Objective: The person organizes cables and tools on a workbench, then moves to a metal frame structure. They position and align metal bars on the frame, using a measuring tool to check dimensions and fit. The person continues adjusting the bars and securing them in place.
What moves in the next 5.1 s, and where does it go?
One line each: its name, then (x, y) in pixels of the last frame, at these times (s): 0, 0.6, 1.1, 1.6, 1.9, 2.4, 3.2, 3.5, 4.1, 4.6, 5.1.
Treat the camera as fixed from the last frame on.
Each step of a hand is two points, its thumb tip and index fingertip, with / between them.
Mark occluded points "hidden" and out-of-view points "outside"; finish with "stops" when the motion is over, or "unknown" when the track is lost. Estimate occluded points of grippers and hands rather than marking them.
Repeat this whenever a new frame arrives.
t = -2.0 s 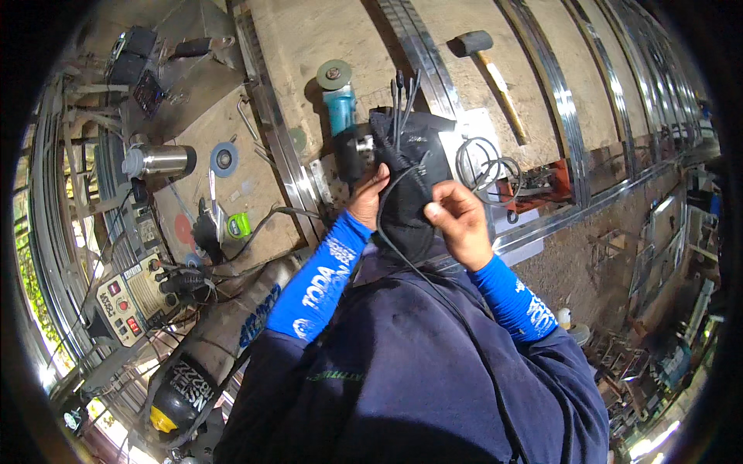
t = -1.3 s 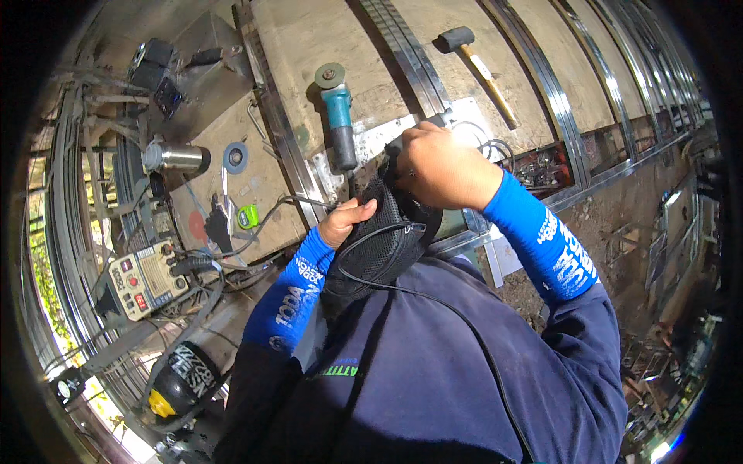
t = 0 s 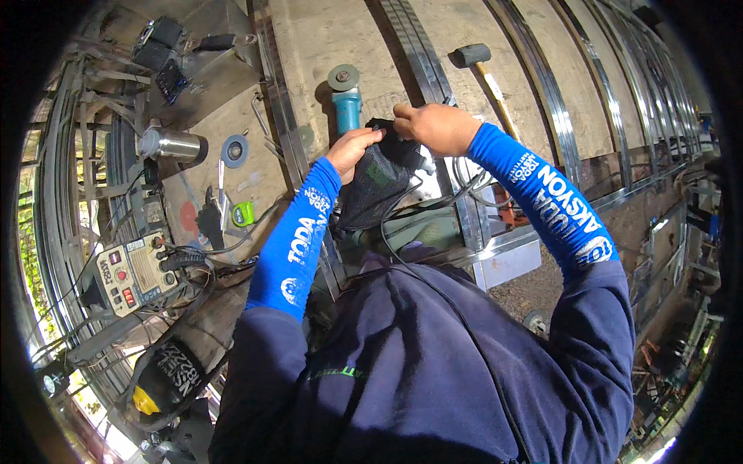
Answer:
black mesh waist pouch with strap: (378, 180) (385, 172) (388, 162) (387, 166) (399, 179) (423, 196) (422, 180) (463, 172) (573, 233) (555, 368) (547, 339)
left hand: (378, 131)/(384, 138) (396, 114)/(392, 123) (397, 114)/(387, 122) (396, 120)/(394, 125) (397, 124)/(401, 127) (441, 140)/(433, 147) (390, 232)/(382, 220) (418, 222)/(400, 194) (405, 224)/(411, 204) (399, 221)/(400, 214) (538, 302)/(548, 307)
right hand: (416, 140)/(403, 127) (417, 126)/(411, 117) (429, 143)/(419, 135) (399, 138)/(407, 105) (393, 168)/(404, 129) (458, 59)/(455, 63) (598, 34)/(563, 29) unknown

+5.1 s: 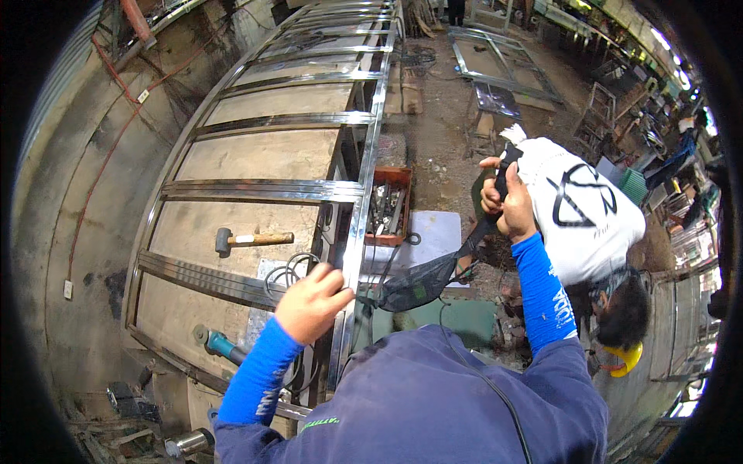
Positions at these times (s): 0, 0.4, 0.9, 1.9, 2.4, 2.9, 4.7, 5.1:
black mesh waist pouch with strap: (418, 284) (421, 269) (432, 285) (447, 309) (468, 306) (490, 302) hidden hidden
left hand: (339, 304)/(345, 297) (378, 289)/(387, 279) (412, 250)/(414, 230) (443, 441)/(448, 441) outside outside (358, 375)/(369, 377) (353, 384)/(366, 386)
right hand: (514, 161)/(483, 164) (452, 177)/(434, 185) (420, 267)/(389, 243) (492, 324)/(476, 320) (496, 348)/(481, 350) (474, 232)/(480, 247) (362, 380)/(354, 375) (358, 395)/(339, 387)

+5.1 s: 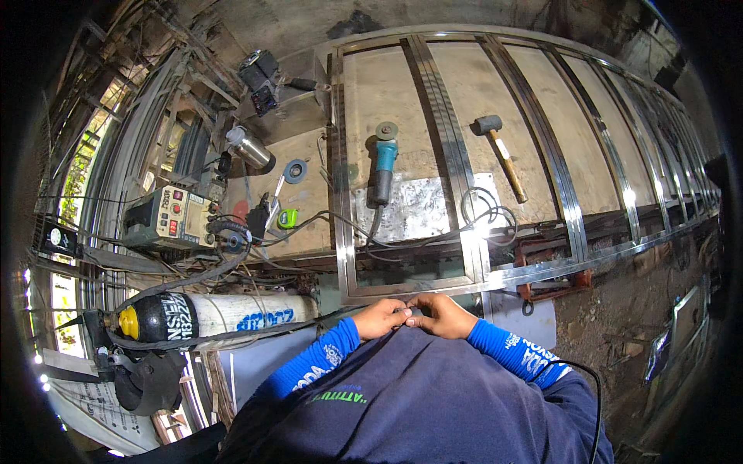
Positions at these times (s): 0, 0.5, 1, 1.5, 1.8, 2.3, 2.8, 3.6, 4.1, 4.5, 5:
left hand: (410, 311)/(407, 322) (390, 298)/(386, 308) (325, 341)/(330, 337) (323, 350)/(327, 345) (318, 366)/(322, 363) (367, 316)/(368, 309) (345, 293)/(348, 300) (328, 282)/(334, 288) (325, 301)/(326, 305) (331, 303)/(332, 306) (325, 303)/(325, 305)
right hand: (406, 324)/(405, 300) (371, 325)/(370, 284) (353, 331)/(359, 322) (438, 357)/(437, 344) (452, 358)/(451, 349) (443, 282)/(446, 281) (338, 201)/(332, 198) (296, 120)/(280, 100) (297, 123)/(279, 104) (296, 123)/(280, 101) (293, 123)/(273, 95)

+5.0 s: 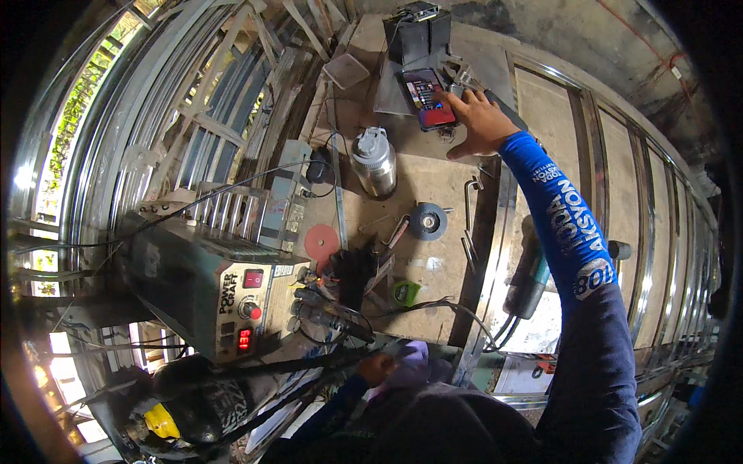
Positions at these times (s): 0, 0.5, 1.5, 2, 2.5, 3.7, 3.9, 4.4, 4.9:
left hand: (397, 366)/(391, 362) (396, 367)/(391, 365) (395, 367)/(388, 365) (392, 369)/(386, 366) (391, 370)/(383, 368) (383, 376)/(378, 376) (384, 371)/(378, 370) (400, 380)/(402, 375) unknown
right hand: (454, 154)/(439, 92) (455, 154)/(445, 94) (452, 146)/(432, 76) (452, 142)/(428, 78) (451, 141)/(425, 73) (453, 142)/(431, 68) (452, 142)/(439, 70) (531, 357)/(534, 350) outside

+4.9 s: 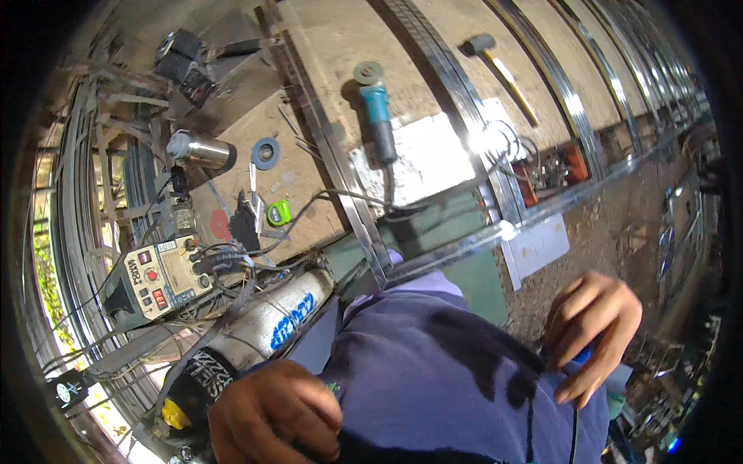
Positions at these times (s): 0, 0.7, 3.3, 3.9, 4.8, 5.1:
left hand: outside (468, 319)/(478, 294) unknown
right hand: (577, 405)/(561, 389) (497, 314)/(500, 308) unknown

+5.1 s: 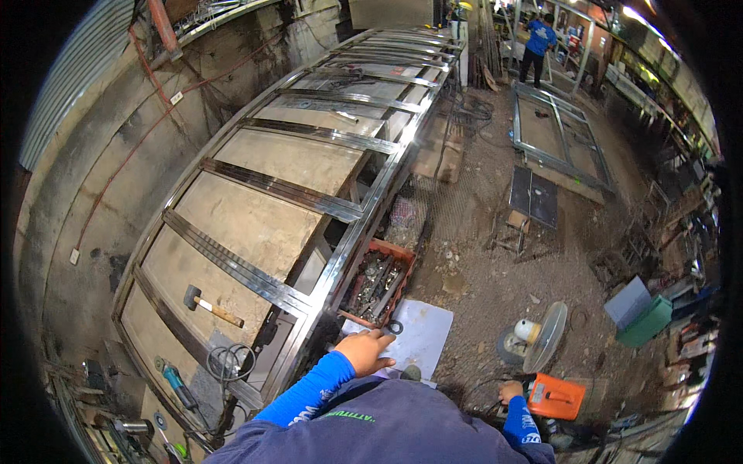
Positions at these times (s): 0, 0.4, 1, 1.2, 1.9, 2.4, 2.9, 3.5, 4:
left hand: (391, 364)/(391, 339) (405, 303)/(399, 287) (452, 163)/(449, 156) (452, 156)/(448, 152) (470, 101)/(462, 101) (453, 73)/(443, 70) (451, 82)/(438, 75) (448, 78)/(443, 84) (447, 81)/(449, 85)
right hand: (496, 381)/(496, 386) (487, 341)/(486, 343) (514, 258)/(512, 262) (503, 248)/(503, 252) (519, 126)/(519, 128) (523, 152)/(523, 157) (525, 121)/(527, 123) (491, 92)/(488, 93) (463, 69)/(456, 65)

